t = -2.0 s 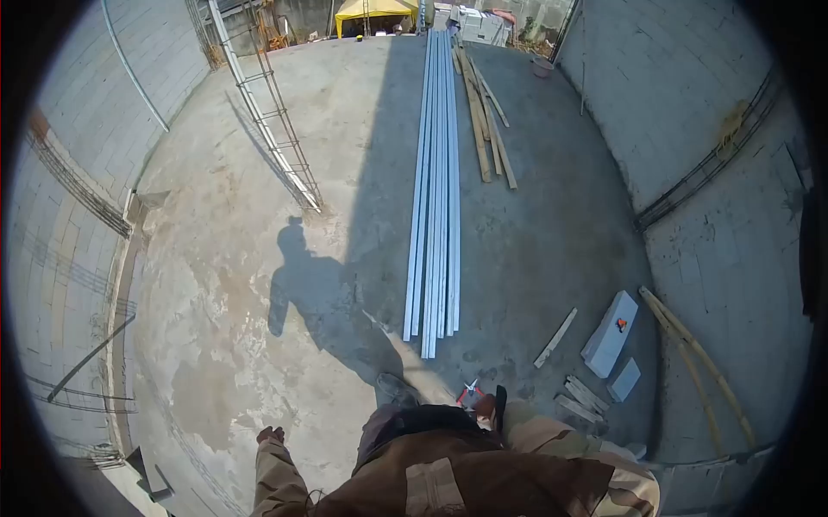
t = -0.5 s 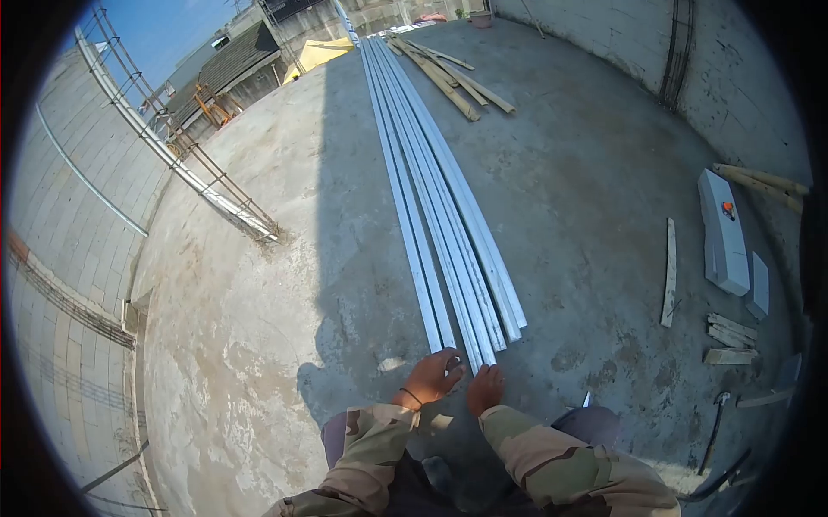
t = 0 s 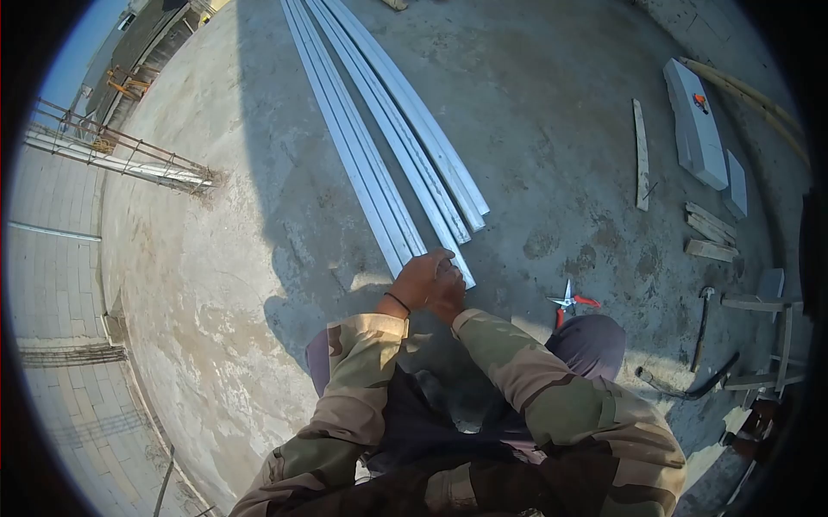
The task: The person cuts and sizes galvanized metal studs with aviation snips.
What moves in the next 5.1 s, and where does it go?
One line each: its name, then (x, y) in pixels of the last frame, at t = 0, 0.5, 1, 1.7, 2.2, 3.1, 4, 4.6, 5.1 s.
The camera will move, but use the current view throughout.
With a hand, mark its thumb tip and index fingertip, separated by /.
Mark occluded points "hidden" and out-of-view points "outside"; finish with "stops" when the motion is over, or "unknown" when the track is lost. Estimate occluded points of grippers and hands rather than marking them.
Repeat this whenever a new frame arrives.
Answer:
galvanized square metal stud: (376, 168) (352, 138) (372, 187) (344, 123) hidden hidden hidden (795, 168) (773, 133)
left hand: (455, 273)/(451, 258) (394, 212)/(382, 207) (366, 188)/(395, 182) (347, 188)/(382, 153) unknown
right hand: (423, 283)/(434, 267) (422, 299)/(436, 276) (445, 247)/(428, 268) (417, 285)/(398, 284) unknown

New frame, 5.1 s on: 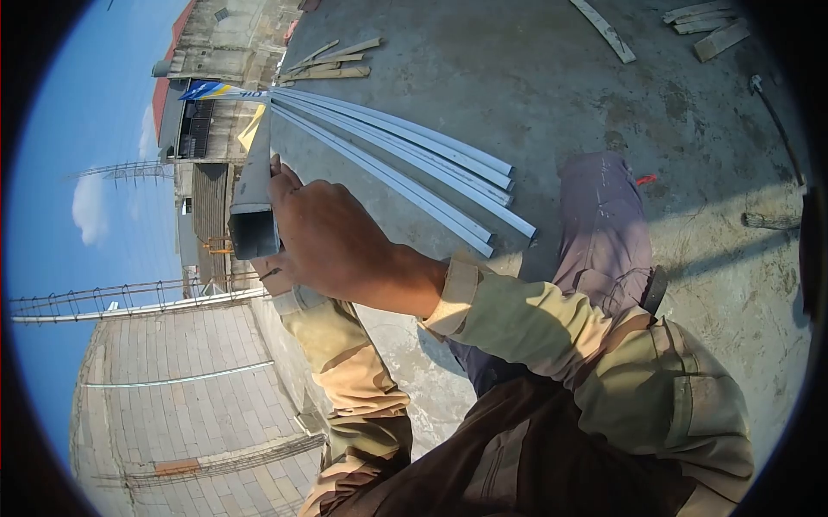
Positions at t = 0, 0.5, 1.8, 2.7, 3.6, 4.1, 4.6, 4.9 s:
galvanized square metal stud: (257, 165) (273, 174) (269, 268) (320, 307) (373, 288) (371, 234) (390, 223) (405, 238)
right hand: (277, 254)/(283, 197) (305, 246)/(295, 176) (362, 335)/(306, 313) (334, 290)/(296, 311) (364, 283)/(380, 297) (515, 111)/(517, 112) (633, 206)/(634, 173) (633, 204)/(634, 185)

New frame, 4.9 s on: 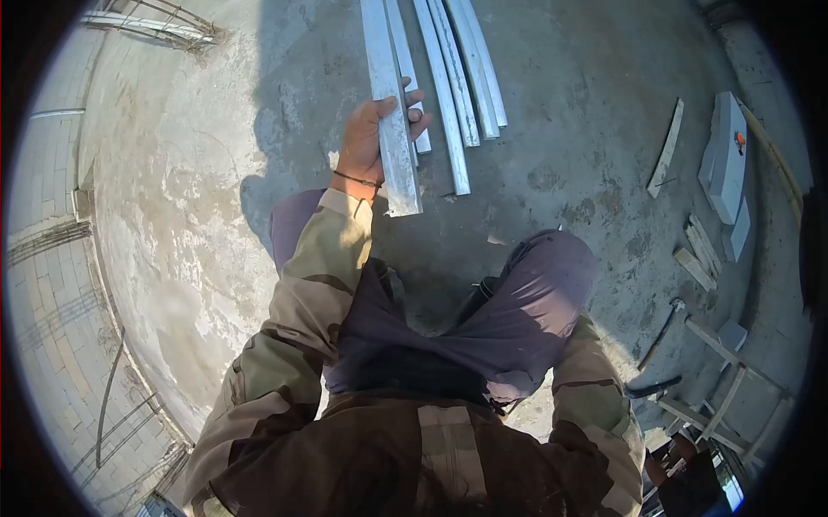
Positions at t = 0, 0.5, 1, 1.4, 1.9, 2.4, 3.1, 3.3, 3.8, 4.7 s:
galvanized square metal stud: (387, 97) (381, 94) (424, 82) (430, 95) (427, 98) (421, 99) (416, 94) stops
red-handled aviation snips: (614, 256) (614, 252) (613, 247) (479, 271) (469, 249) (463, 248) stops
left hand: (392, 99)/(407, 82) (378, 99)/(404, 77) (432, 87)/(450, 73) (432, 91)/(453, 76) (430, 99)/(450, 83) (422, 102)/(445, 86) stops
right hand: (549, 257)/(562, 248) (562, 250)/(568, 249) (597, 274)/(583, 235) (449, 298)/(445, 282) (439, 267)/(438, 257) (434, 270)/(432, 263) (428, 262)/(431, 259) (433, 258)/(430, 252) (432, 260)/(437, 259) (437, 264)/(441, 263)

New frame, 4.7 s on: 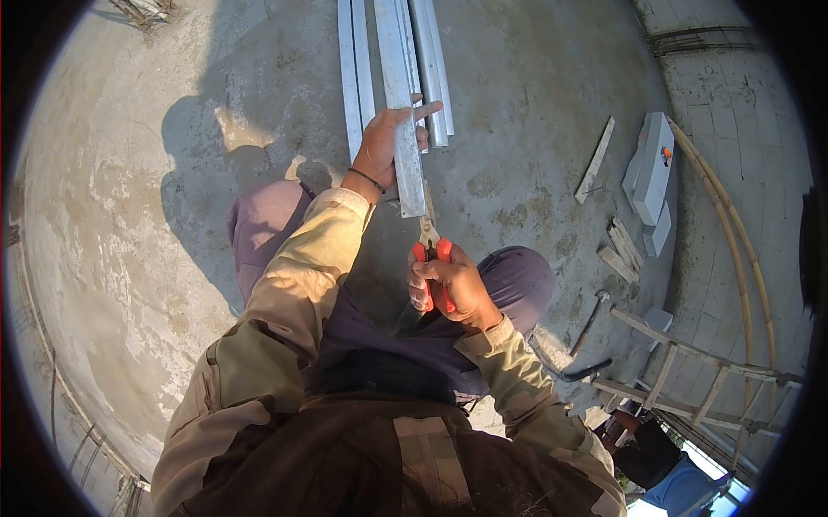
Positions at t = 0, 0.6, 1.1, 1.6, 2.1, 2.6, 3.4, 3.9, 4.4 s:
galvanized square metal stud: (399, 100) (399, 94) (405, 97) (398, 98) (395, 100) (396, 102) (396, 100) (401, 97) (411, 83)
red-handled aviation snips: (431, 246) (426, 265) (434, 275) (425, 239) (420, 239) (418, 238) (418, 239) (419, 242) (440, 252)
left hand: (408, 112)/(420, 98) (403, 106)/(419, 97) (422, 113)/(414, 106) (421, 119)/(394, 109) (415, 124)/(385, 112) (413, 126)/(383, 113) (412, 126)/(383, 113) (423, 118)/(403, 110) (397, 87)/(425, 96)
right hand: (418, 267)/(422, 266) (414, 292)/(405, 277) (420, 305)/(424, 295) (407, 259)/(408, 254) (406, 257)/(407, 262) (403, 261)/(405, 258) (406, 262)/(407, 258) (404, 265)/(409, 254) (429, 283)/(415, 257)

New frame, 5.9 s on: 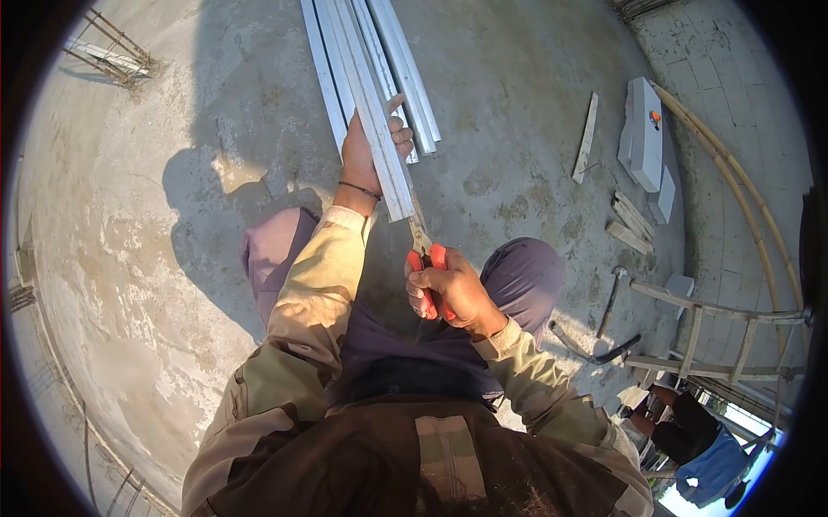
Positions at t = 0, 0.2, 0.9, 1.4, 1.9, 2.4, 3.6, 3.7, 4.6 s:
galvanized square metal stud: (367, 103) (367, 100) (368, 100) (375, 101) (370, 101) (362, 102) (356, 93) (356, 89) (370, 101)
red-handled aviation snips: (424, 252) (425, 252) (425, 251) (455, 286) (464, 218) (453, 217) (492, 237) (473, 264) (429, 243)
left hand: (369, 103)/(403, 99) (364, 101)/(402, 99) (366, 102)/(401, 100) (361, 102)/(403, 102) (348, 101)/(392, 107) (340, 104)/(385, 110) (349, 95)/(385, 106) (347, 99)/(386, 105) (359, 102)/(407, 102)
right hand: (414, 277)/(415, 273) (415, 276)/(415, 275) (417, 277)/(416, 273) (447, 321)/(442, 298) (477, 233)/(483, 205) (466, 227)/(467, 196) (510, 259)/(496, 237) (477, 302)/(463, 287) (427, 271)/(415, 262)

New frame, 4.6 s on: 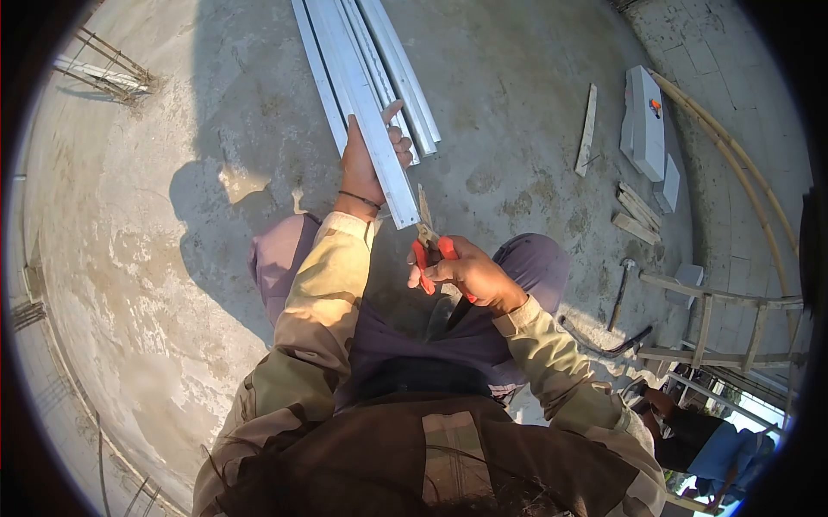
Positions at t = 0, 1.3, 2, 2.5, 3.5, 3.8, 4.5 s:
galvanized square metal stud: (365, 106) (369, 110) (336, 32) outside hidden hidden (287, 29)
red-handled aviation snips: (430, 243) (426, 242) (428, 245) (564, 255) hidden hidden (460, 199)
left hand: (354, 109)/(402, 105) (356, 112)/(405, 110) (353, 111)/(401, 108) outside/(351, 9) unknown
right hand: (429, 271)/(417, 262) (421, 270)/(416, 264) (425, 274)/(414, 267) (551, 303)/(536, 277) unknown

